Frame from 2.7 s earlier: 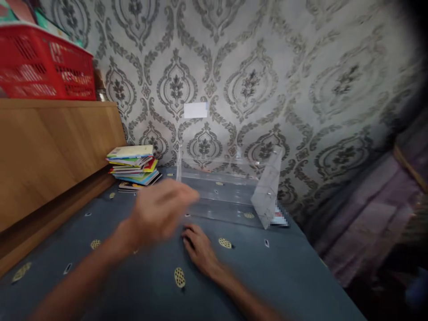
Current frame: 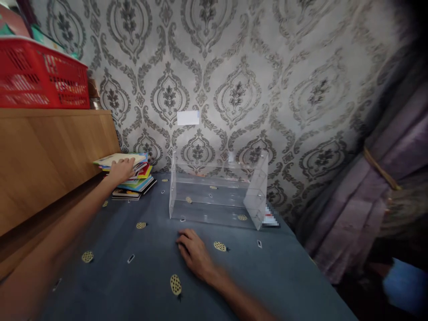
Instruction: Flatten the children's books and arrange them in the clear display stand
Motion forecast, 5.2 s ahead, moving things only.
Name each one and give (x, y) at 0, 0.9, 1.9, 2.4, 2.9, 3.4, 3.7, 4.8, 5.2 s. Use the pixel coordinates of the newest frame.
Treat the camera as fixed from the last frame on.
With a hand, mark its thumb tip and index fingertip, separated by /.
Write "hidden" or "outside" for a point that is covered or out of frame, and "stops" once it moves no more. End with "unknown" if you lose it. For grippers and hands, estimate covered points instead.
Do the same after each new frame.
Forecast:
cream and green children's book: (120, 160) (119, 176) (128, 214) (130, 227) (143, 260) (165, 292) (183, 288) (205, 272) (207, 271)
left hand: (134, 170)/(133, 162) (130, 199)/(135, 188) (122, 205)/(112, 205) (125, 217)/(119, 209) (141, 239)/(141, 223) (167, 257)/(170, 239) (184, 254)/(188, 239) (188, 224)/(191, 225) (185, 225)/(188, 226)
right hand: (180, 245)/(175, 245) (179, 245)/(173, 245) (169, 258)/(162, 258) unknown

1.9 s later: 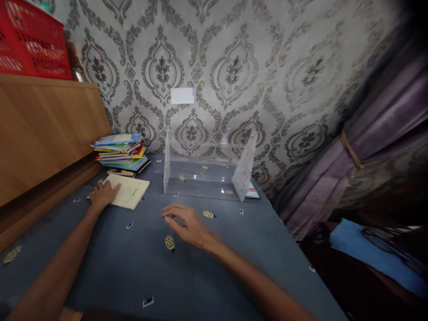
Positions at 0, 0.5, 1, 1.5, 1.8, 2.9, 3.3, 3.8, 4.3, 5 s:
cream and green children's book: (126, 191) (128, 202) (143, 227) (162, 248) (177, 244) (194, 234) (196, 235) (195, 229) stops
left hand: (119, 182)/(109, 183) (123, 192)/(116, 187) (140, 210)/(138, 198) (164, 223)/(166, 209) (179, 220)/(182, 209) (182, 196)/(185, 198) (179, 198)/(182, 198) (180, 201)/(186, 202) (182, 201)/(186, 201) (182, 202)/(188, 199)

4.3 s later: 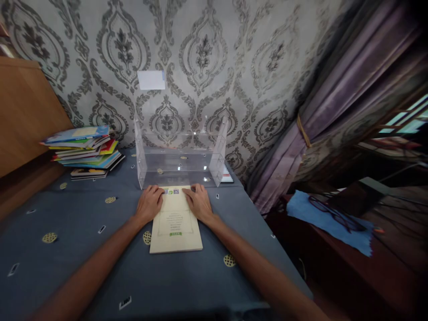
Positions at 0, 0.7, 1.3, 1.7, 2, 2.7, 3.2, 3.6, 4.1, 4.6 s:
cream and green children's book: (175, 218) (175, 218) (173, 219) (173, 219) (173, 220) (175, 215) (175, 213) (166, 220) stops
left hand: (160, 195)/(164, 194) (160, 195)/(166, 191) (180, 195)/(188, 192) (182, 194)/(192, 192) (182, 197)/(194, 197) (187, 225)/(201, 225) (196, 251)/(204, 239) (189, 266)/(181, 264) (189, 233)/(184, 224) (197, 226)/(188, 220)
right hand: (188, 194)/(183, 189) (190, 196)/(189, 190) (191, 196)/(189, 192) (193, 196)/(189, 189) (194, 195)/(189, 189) (192, 195)/(188, 189) (192, 195)/(188, 189) (192, 194)/(189, 193) (194, 190)/(192, 199) (198, 188)/(192, 191)

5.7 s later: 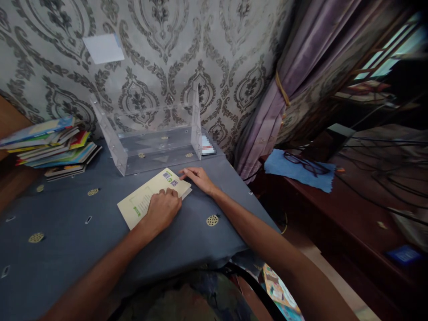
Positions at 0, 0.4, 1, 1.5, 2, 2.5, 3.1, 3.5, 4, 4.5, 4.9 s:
cream and green children's book: (153, 198) (154, 196) (153, 198) (155, 203) (161, 208) (162, 200) (161, 193) stops
left hand: (179, 197)/(174, 198) (176, 193)/(172, 198) (180, 201)/(174, 199) (145, 202)/(148, 193) (150, 209)/(145, 208) (155, 201)/(151, 201) (167, 206)/(162, 198) (174, 218)/(173, 205) (169, 213)/(169, 213) (167, 222)/(180, 211) (164, 227)/(174, 214)
right hand: (183, 169)/(178, 175) (185, 166)/(179, 172) (178, 179)/(181, 188) (180, 193)/(178, 196) (179, 194)/(178, 195) (174, 185)/(169, 182) (171, 178)/(166, 173) (171, 179)/(166, 175) (175, 190)/(167, 186) (174, 195)/(168, 188) (175, 211)/(169, 189)

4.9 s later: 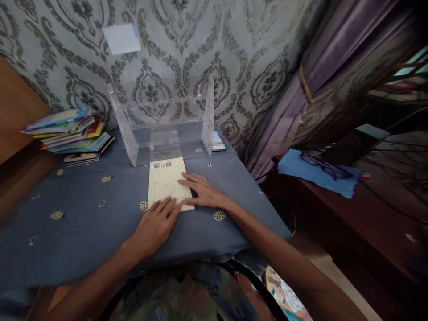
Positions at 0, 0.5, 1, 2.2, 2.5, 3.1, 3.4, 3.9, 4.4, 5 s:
left hand: (171, 217)/(181, 206) (155, 212)/(160, 204) (155, 173)/(156, 167) (146, 172)/(153, 165) (141, 192)/(152, 184) (143, 218)/(154, 208) (145, 214)/(154, 205) (152, 186)/(153, 176) (148, 180)/(148, 174) (158, 185)/(157, 176)
right hand: (182, 203)/(177, 181) (186, 214)/(180, 189) (175, 179)/(174, 168) (179, 170)/(177, 162) (179, 170)/(177, 162) (179, 178)/(177, 169) (179, 197)/(175, 184) (179, 201)/(175, 187) (179, 201)/(175, 187) (179, 201)/(186, 173)

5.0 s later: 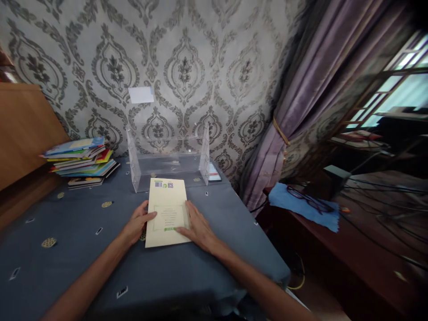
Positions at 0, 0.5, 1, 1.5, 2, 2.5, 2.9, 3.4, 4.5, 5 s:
cream and green children's book: (168, 211) (170, 192) (170, 218) stops
left hand: (160, 211)/(158, 202) (160, 198)/(158, 188) (157, 215)/(164, 205) (152, 213)/(164, 208) (157, 202)/(162, 197) (157, 202)/(161, 197) (164, 205)/(169, 197) (182, 225)/(191, 217) (173, 265)/(188, 245) (162, 237)/(164, 211)
right hand: (177, 230)/(184, 201) (181, 201)/(183, 195) (183, 205)/(179, 205) (184, 211)/(179, 209) (165, 207)/(161, 203) (178, 202)/(177, 192) (180, 200)/(177, 192) (182, 198)/(177, 192) (180, 200)/(177, 193) (167, 216)/(162, 205)

